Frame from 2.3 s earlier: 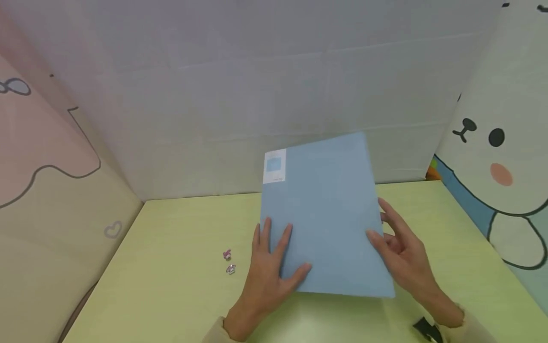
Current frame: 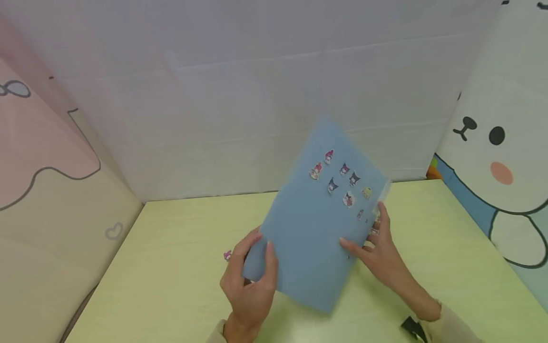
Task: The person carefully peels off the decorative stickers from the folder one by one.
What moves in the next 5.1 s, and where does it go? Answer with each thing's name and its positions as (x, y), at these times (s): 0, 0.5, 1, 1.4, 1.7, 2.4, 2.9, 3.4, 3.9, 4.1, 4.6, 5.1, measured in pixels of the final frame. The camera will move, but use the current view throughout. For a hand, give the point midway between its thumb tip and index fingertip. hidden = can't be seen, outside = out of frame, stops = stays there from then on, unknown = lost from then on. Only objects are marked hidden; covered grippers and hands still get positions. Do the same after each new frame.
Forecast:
light blue folder: (319, 219) (317, 224) (315, 237) (313, 242) (314, 245) (313, 249) stops
small lilac character sticker: (360, 214) (351, 206) (337, 208) (334, 212) (333, 215) (330, 220) stops
white, black and pink character sticker: (349, 199) (334, 197) (321, 205) (317, 211) (317, 214) (316, 220) stops
yellow character sticker: (367, 191) (352, 183) (334, 189) (329, 196) (328, 199) (324, 205) stops
left hand: (264, 243) (279, 239) (288, 249) (288, 255) (289, 258) (290, 263) (292, 262) (292, 266) stops
right hand: (362, 219) (357, 219) (340, 231) (334, 237) (333, 240) (332, 243) (332, 244) (332, 244) (335, 240) (337, 238) (337, 229) (333, 221)

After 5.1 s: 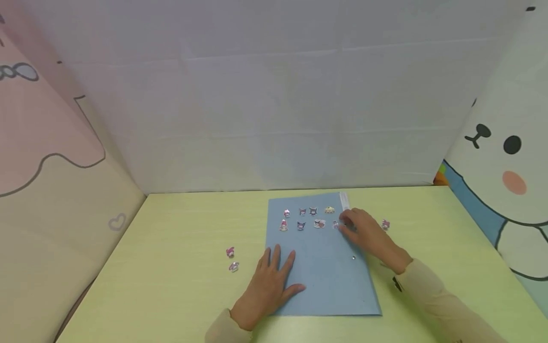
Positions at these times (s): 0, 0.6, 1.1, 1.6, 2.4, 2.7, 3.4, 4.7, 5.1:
small lilac character sticker: (336, 225) (336, 225) (335, 225) (345, 223) (364, 228) (374, 231) (390, 236) hidden hidden
right hand: (339, 224) (336, 223) (336, 224) (346, 222) (365, 227) (375, 230) (390, 235) (376, 227) (364, 224)

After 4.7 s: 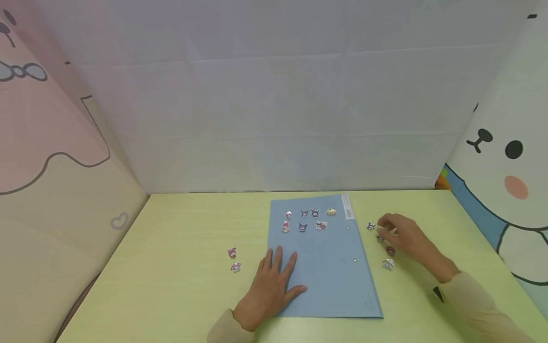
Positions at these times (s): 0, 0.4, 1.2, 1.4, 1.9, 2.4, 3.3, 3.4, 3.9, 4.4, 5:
right hand: (377, 229) (366, 226) (350, 222) (347, 222) (336, 223) (328, 224) (322, 225) (322, 225) (323, 224) (324, 224) (334, 225)

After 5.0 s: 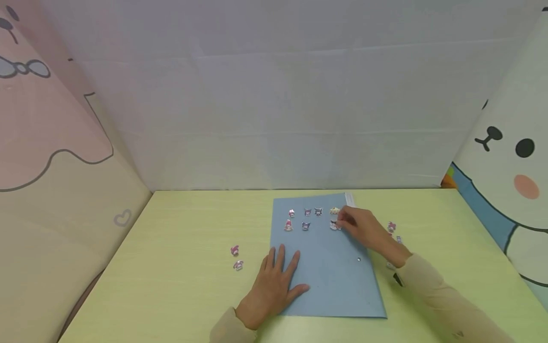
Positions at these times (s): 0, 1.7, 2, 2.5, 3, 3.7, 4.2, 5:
white, black and pink character sticker: (335, 225) (368, 234) (374, 237) (381, 242) (384, 246) stops
right hand: (337, 224) (370, 233) (376, 235) (383, 240) (387, 244) (382, 240) (372, 231) (361, 220)

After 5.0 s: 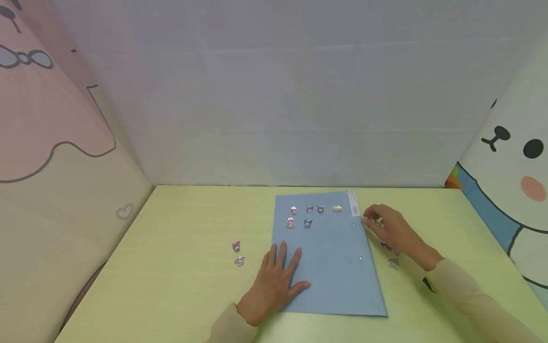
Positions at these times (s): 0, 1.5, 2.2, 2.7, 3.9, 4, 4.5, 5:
yellow character sticker: (337, 209) (337, 209) (337, 209) (337, 209) (338, 210) (340, 209) (348, 210) (358, 211)
right hand: (363, 219) (345, 209) (338, 208) (337, 209) (342, 206) (343, 206) (352, 208) (361, 209)

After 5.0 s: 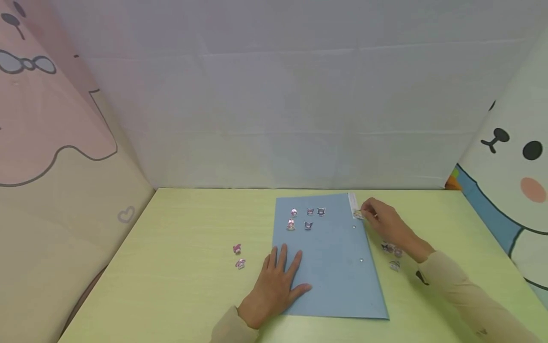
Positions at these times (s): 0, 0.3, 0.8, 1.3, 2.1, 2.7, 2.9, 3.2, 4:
yellow character sticker: (358, 213) (364, 216) (374, 218) (383, 221) (399, 227) (407, 231) (408, 232) (408, 232) hidden
right hand: (361, 212) (366, 213) (376, 215) (387, 217) (403, 224) (412, 229) (412, 231) (411, 232) (394, 224)

